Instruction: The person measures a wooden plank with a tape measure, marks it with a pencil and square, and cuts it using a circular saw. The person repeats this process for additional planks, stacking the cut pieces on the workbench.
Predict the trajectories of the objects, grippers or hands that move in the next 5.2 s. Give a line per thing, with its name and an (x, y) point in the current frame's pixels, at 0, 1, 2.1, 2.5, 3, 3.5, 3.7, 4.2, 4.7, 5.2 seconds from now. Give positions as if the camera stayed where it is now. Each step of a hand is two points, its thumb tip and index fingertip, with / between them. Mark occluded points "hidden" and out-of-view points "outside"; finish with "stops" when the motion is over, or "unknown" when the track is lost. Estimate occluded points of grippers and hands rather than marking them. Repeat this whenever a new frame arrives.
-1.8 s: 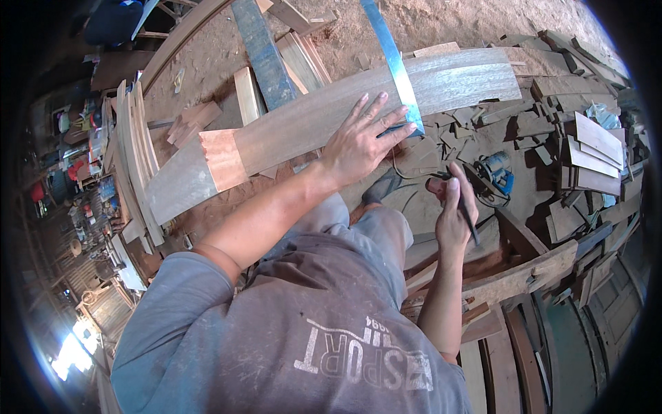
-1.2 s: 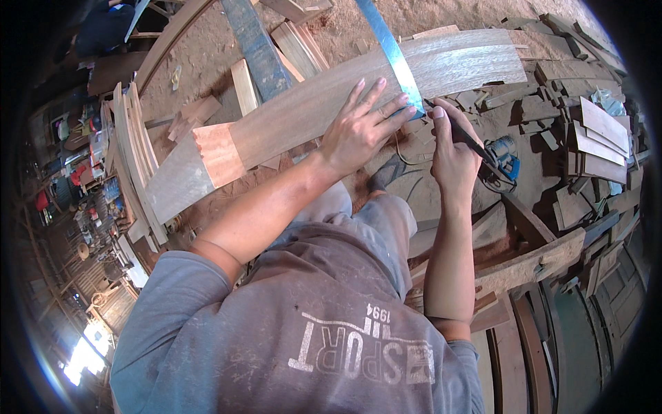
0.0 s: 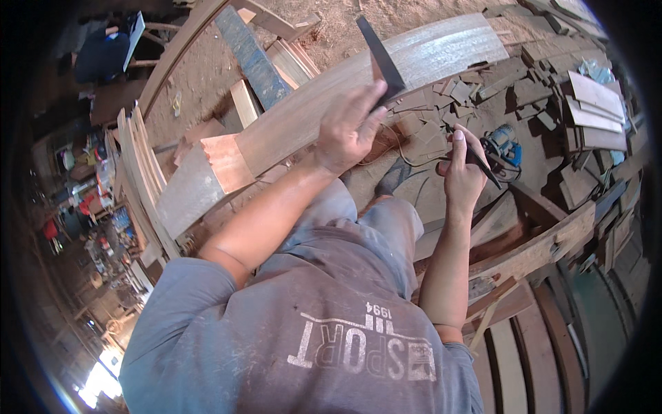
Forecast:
metal try square with black handle: (384, 64) (396, 87) stops
black marking pencil: (478, 159) (410, 166) (428, 125) (434, 123) (433, 114) (431, 119) (431, 118) (429, 119) (432, 117) (426, 112)
left hand: (385, 111)/(385, 84) (380, 97)/(376, 88) stops
right hand: (459, 133)/(454, 129) (404, 145)/(402, 140) (421, 104)/(415, 95) (421, 100)/(417, 93) (419, 97)/(418, 86) (420, 99)/(419, 91) (420, 98)/(419, 89) (419, 99)/(414, 91) (414, 96)/(414, 94) (414, 97)/(417, 93)

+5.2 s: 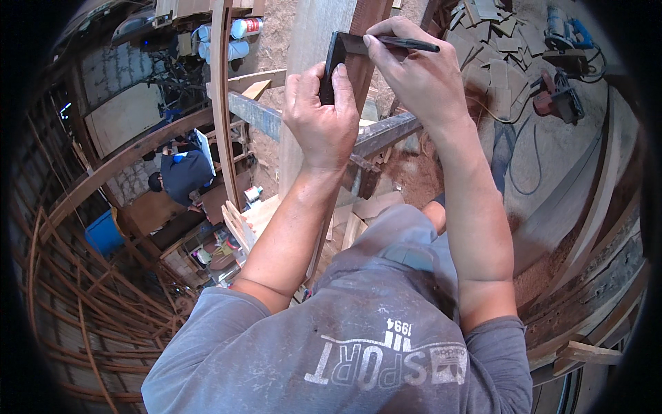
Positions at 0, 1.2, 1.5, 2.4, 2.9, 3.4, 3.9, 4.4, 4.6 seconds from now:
metal try square with black handle: (340, 46) (553, 320) (534, 353) hidden hidden hidden hidden hidden hidden
black marking pencil: (401, 42) (495, 367) (461, 370) hidden hidden hidden hidden hidden hidden
triangular wooden saw guide: (592, 350) (592, 350) (592, 350) (592, 350) hidden (261, 99) (299, 70) (316, 60) (316, 59)
left hand: (342, 69)/(330, 65) (406, 105)/(414, 36) (499, 149)/(518, 98) (455, 159)/(469, 101) (382, 274)/(414, 193) (295, 101)/(262, 71) (326, 102)/(302, 96) (319, 96)/(303, 99) (318, 94)/(304, 98)
right hand: (366, 41)/(370, 34) (516, 350)/(534, 350) (483, 366)/(492, 373) (536, 361)/(542, 361) (609, 307)/(605, 300) (447, 96)/(469, 115) (404, 72)/(421, 93) (499, 59)/(494, 71) (520, 69)/(514, 81)

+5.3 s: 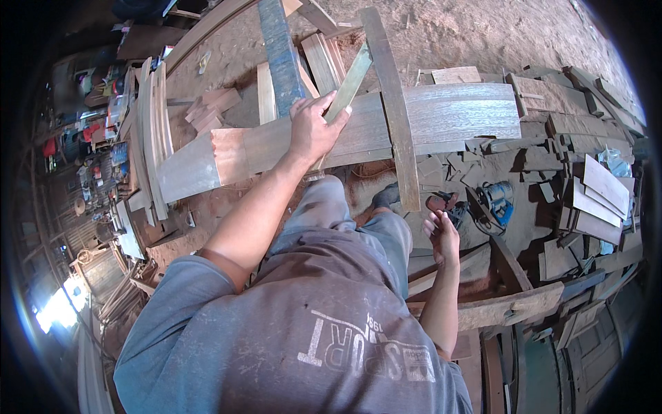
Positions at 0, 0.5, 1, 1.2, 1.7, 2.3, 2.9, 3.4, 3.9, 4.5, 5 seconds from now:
triangular wooden saw guide: (381, 109) (375, 110) (337, 107) (328, 112) (339, 109) (388, 97) (389, 86) (389, 83) (388, 77) (386, 74) (387, 71)
red circular saw: (445, 205) (445, 205) (445, 205) (445, 205) (451, 218) (482, 252) (407, 226) (413, 206) (405, 176) (403, 155) (407, 145)
left hand: (348, 111)/(336, 93) (346, 110)/(333, 94) (306, 107)/(305, 105) (297, 107)/(298, 101) (306, 102)/(307, 97) (355, 107)/(341, 101) (361, 105)/(347, 101) stops
right hand: (446, 214)/(436, 211) (444, 211)/(435, 209) (435, 193)/(432, 196) (442, 184)/(442, 189) (444, 210)/(451, 208) (477, 253)/(493, 242) (455, 226)/(463, 221) (443, 219)/(454, 211) (440, 191)/(451, 183) (435, 166)/(444, 162) (435, 150)/(445, 144)

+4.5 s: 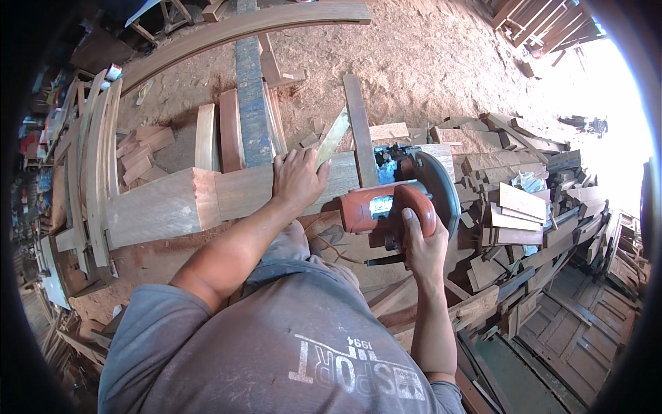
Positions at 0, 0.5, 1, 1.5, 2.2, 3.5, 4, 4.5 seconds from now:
triangular wooden saw guide: (354, 135) (354, 132) (354, 128) (355, 127) (357, 104) (302, 164) (309, 165) (328, 160)
red circular saw: (403, 203) (401, 195) (397, 180) (393, 166) (392, 148) (372, 262) (375, 248) (375, 248)
short plank offcut: hidden hidden hidden hidden hidden (361, 140) (380, 152) (442, 202)
left hand: (327, 163)/(315, 158) (327, 165)/(315, 154) (327, 164)/(316, 149) (316, 168)/(315, 154) (322, 165)/(313, 151) (282, 157)/(281, 152) (286, 161)/(279, 158) (306, 161)/(294, 153)
right hand: (406, 210)/(407, 207) (405, 198)/(406, 193) (404, 179)/(404, 172) (402, 158)/(399, 153) (393, 123)/(392, 131) (371, 255)/(375, 260) (417, 186)/(413, 176) (441, 217)/(437, 213)

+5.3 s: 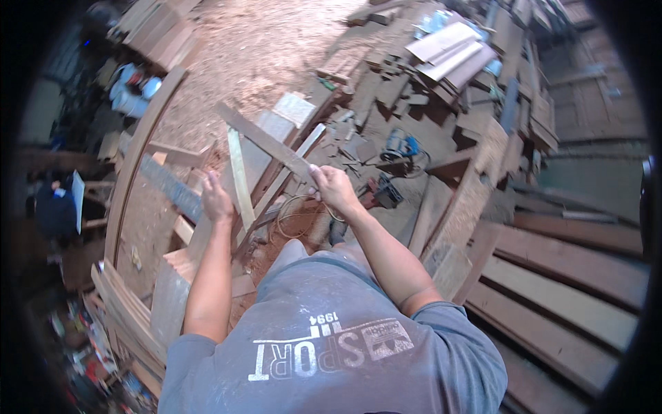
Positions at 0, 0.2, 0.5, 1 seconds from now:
triangular wooden saw guide: (264, 166) (371, 139) (470, 162) (477, 169)
left hand: (217, 171)/(217, 173) (221, 166)/(220, 169) (232, 171)/(219, 171) (239, 180)/(216, 178)
right hand: (316, 167)/(317, 180) (413, 178)/(400, 184) (482, 190)/(472, 190) (462, 196)/(454, 194)

